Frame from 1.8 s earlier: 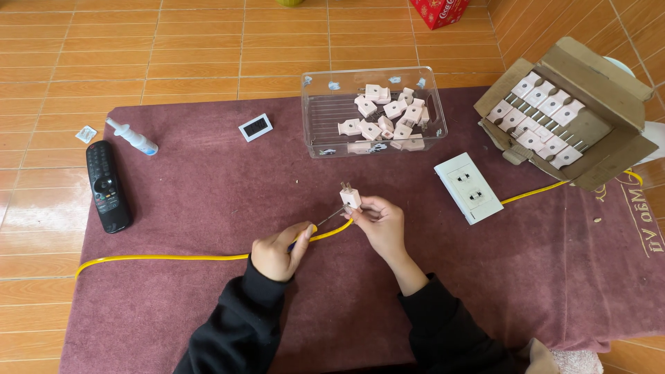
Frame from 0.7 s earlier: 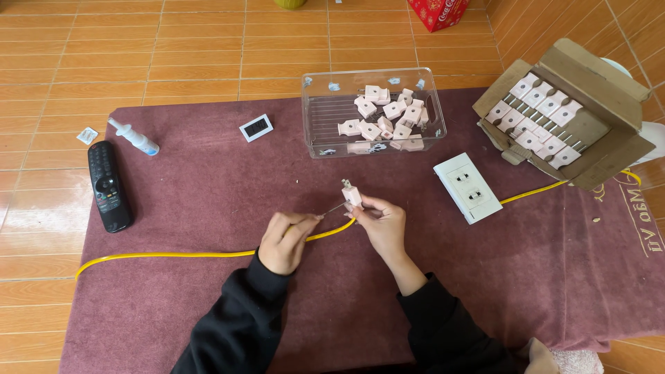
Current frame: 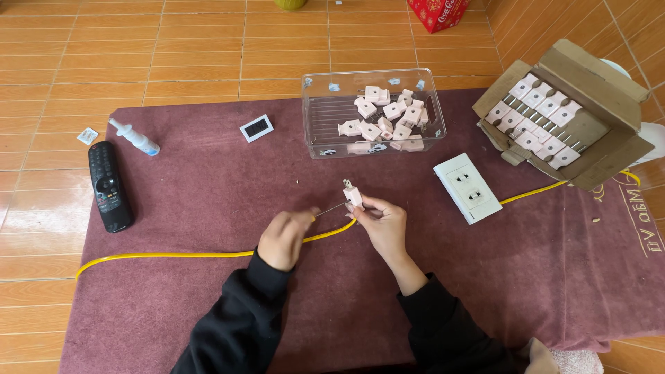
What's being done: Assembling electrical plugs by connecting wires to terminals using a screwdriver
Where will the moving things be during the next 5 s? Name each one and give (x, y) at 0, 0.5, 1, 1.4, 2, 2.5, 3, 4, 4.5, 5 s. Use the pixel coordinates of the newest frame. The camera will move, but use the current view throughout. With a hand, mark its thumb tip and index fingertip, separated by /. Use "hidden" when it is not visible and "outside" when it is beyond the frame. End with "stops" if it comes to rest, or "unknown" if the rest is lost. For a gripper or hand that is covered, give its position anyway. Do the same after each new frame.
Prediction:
blue and yellow screwdriver: (313, 218) (312, 219) (314, 222) (313, 219) (313, 224) (314, 225) (311, 221) (289, 214) stops
pink plug with yellow cord: (353, 195) (353, 198) (353, 200) (353, 199) (352, 202) (356, 200) (356, 198) (361, 213) (322, 241) (318, 241)
white socket box with yellow cord: (468, 188) (468, 188) (468, 188) (468, 188) (468, 188) (468, 188) (468, 188) (468, 188) (468, 188) (455, 182)
left hand: (307, 224)/(313, 215) (309, 227)/(324, 223) (317, 233)/(327, 232) (310, 224)/(317, 218) (313, 235)/(325, 233) (317, 236)/(330, 231) (311, 228)/(326, 223) (347, 254)/(342, 221) (330, 249)/(328, 230) (326, 240)/(326, 221)
right hand: (352, 207)/(359, 194) (351, 209)/(359, 195) (352, 214)/(357, 199) (352, 212)/(357, 199) (352, 215)/(357, 202) (355, 214)/(359, 201) (355, 212)/(359, 201) (361, 211)/(354, 199) (353, 223)/(357, 209) (439, 205)/(476, 190)

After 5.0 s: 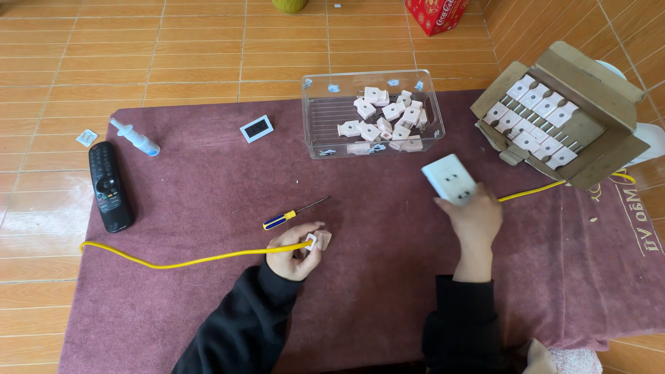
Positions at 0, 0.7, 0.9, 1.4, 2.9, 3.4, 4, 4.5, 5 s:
pink plug with yellow cord: (318, 241) (310, 225) (315, 226) (318, 224) (322, 228) stops
white socket box with yellow cord: (453, 183) (336, 227) stops
left hand: (326, 240)/(326, 221) (317, 229)/(312, 216) (322, 231)/(314, 224) (327, 228)/(320, 219) (336, 258)/(326, 202) (335, 257)/(324, 206) (335, 256)/(326, 205) (334, 254)/(320, 200) (336, 255)/(326, 205)
right hand: (438, 206)/(474, 190) (340, 251)/(343, 204) (340, 252)/(341, 204) (341, 257)/(340, 209) stops

